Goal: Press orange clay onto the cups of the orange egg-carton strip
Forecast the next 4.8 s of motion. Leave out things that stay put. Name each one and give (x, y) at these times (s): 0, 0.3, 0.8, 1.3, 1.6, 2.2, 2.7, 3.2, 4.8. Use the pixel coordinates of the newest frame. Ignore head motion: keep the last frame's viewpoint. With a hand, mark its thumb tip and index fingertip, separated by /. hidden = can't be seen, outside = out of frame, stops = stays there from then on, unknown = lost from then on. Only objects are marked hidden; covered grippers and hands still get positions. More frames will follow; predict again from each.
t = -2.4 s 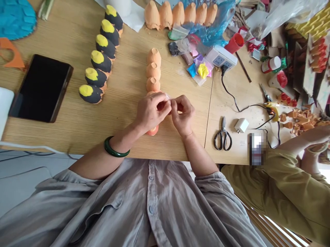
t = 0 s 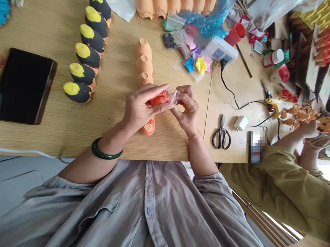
small clear bag of orange clay: (162, 99) (161, 97) (163, 96) (163, 94) (162, 93) (162, 94) (163, 95) (164, 96) (160, 116)
small piece of orange clay: hidden hidden (176, 99) (185, 92) (186, 92) (189, 93) hidden hidden hidden
left hand: (174, 108)/(173, 87) (171, 105)/(171, 84) (172, 100)/(170, 85) (170, 99)/(167, 84) (170, 97)/(166, 82) (172, 99)/(167, 83) (169, 98)/(168, 83) (173, 100)/(169, 84) (170, 99)/(165, 107)
right hand: (162, 106)/(166, 100) (168, 104)/(169, 104) (170, 102)/(170, 99) (191, 84)/(182, 93) (185, 82)/(184, 91) (195, 75)/(184, 89) (183, 87)/(179, 97) (179, 92)/(178, 104) (161, 107)/(167, 113)

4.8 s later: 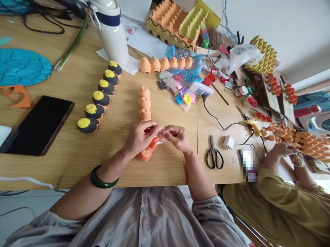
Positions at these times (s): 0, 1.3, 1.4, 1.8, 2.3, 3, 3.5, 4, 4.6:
small clear bag of orange clay: (155, 141) (178, 91) stops
left hand: (163, 127)/(159, 134) (141, 108)/(148, 110) (142, 109)/(150, 111) (158, 122)/(162, 114) (159, 120)/(159, 121) (158, 119)/(161, 117) (161, 120)/(162, 119) (158, 120)/(161, 117) (159, 122)/(163, 119)
right hand: (156, 134)/(161, 138) (184, 80)/(188, 93) unknown

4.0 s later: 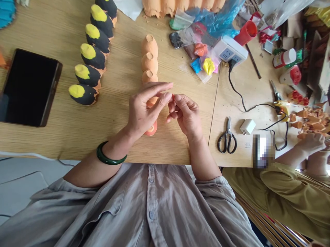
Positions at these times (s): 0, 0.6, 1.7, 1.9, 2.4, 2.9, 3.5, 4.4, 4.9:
orange egg-carton strip: (150, 80) (150, 80) (150, 80) (150, 80) (150, 80) (150, 80) (150, 80) (150, 80) (151, 92)
small piece of orange clay: (173, 97) (173, 97) hidden hidden (170, 97) (176, 100) (176, 98) (165, 100) (166, 101)
left hand: (171, 92)/(175, 89) (172, 96)/(177, 92) (174, 97)/(177, 96) (173, 98)/(177, 97) (167, 94)/(169, 89) (154, 83)/(163, 86) (171, 96)/(183, 97) (141, 107)/(138, 96) (153, 111)/(153, 112)
right hand: (174, 90)/(170, 104) (171, 92)/(171, 104) (164, 94)/(169, 102) (166, 92)/(170, 102) (168, 90)/(171, 99) (175, 90)/(174, 94) (177, 80)/(170, 99) (163, 93)/(167, 102) (164, 86)/(166, 102)

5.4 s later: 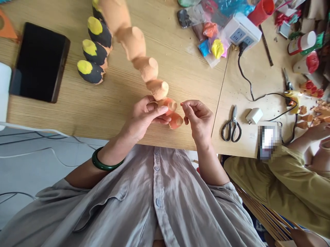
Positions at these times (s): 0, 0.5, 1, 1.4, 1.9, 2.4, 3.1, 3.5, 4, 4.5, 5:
orange egg-carton strip: (153, 77) (166, 83) (165, 80) (175, 85) (180, 98) (177, 98) (171, 96) (172, 95) (171, 95) (175, 97) (175, 101)
small piece of orange clay: (181, 104) (183, 105) (181, 108) (184, 106) (179, 108) (174, 112) hidden hidden hidden hidden hidden
left hand: (171, 105)/(165, 103) (171, 101)/(164, 108) (167, 96)/(158, 106) (167, 102)/(159, 110) (175, 108)/(165, 115) (174, 111)/(171, 113) (174, 103)/(166, 109) (176, 102)/(165, 111) (174, 101)/(166, 111) (168, 105)/(164, 102) (174, 113)/(165, 106)
right hand: (182, 100)/(181, 106) (183, 103)/(181, 109) (181, 102)/(181, 110) (186, 101)/(182, 109) (180, 109)/(175, 111) (174, 114)/(167, 111) (175, 112)/(166, 109) (183, 108)/(176, 94) (179, 87)/(173, 106) (174, 96)/(176, 108) (169, 98)/(176, 115)

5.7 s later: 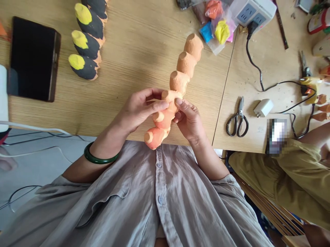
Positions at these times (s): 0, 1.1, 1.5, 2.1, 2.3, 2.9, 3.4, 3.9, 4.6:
orange egg-carton strip: (175, 93) (175, 93) (172, 97) (163, 82) (166, 84) (172, 80) (189, 77) (185, 81) (186, 80)
small piece of orange clay: hidden hidden hidden (176, 102) (178, 100) (189, 91) (195, 87) (184, 89) (181, 91)
left hand: (171, 99)/(167, 97) (172, 100)/(166, 92) (175, 109)/(167, 102) (163, 94)/(157, 83) (166, 96)/(160, 83) (172, 104)/(168, 79) (186, 100)/(190, 69) (182, 102)/(189, 73) (179, 102)/(190, 76)
right hand: (171, 90)/(174, 107) (175, 89)/(176, 107) (165, 95)/(173, 112) (175, 105)/(176, 98) (180, 101)/(179, 98) (191, 90)/(187, 92) (192, 85)/(195, 87) (181, 86)/(184, 93) (181, 89)/(177, 93)

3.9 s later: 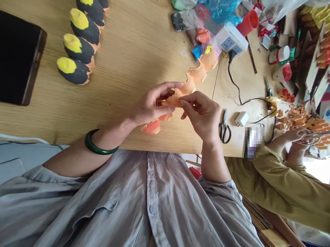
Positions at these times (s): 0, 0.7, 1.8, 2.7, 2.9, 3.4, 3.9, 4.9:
orange egg-carton strip: (180, 93) (181, 93) (179, 99) (180, 92) (180, 91) (179, 83) (180, 86) (181, 88)
right hand: (177, 99)/(179, 105) (177, 101)/(173, 104) (176, 101)/(170, 104) (175, 100)/(170, 100) (196, 85)/(187, 97) (175, 75)/(169, 80) (171, 79)/(170, 82) (177, 78)/(173, 84)

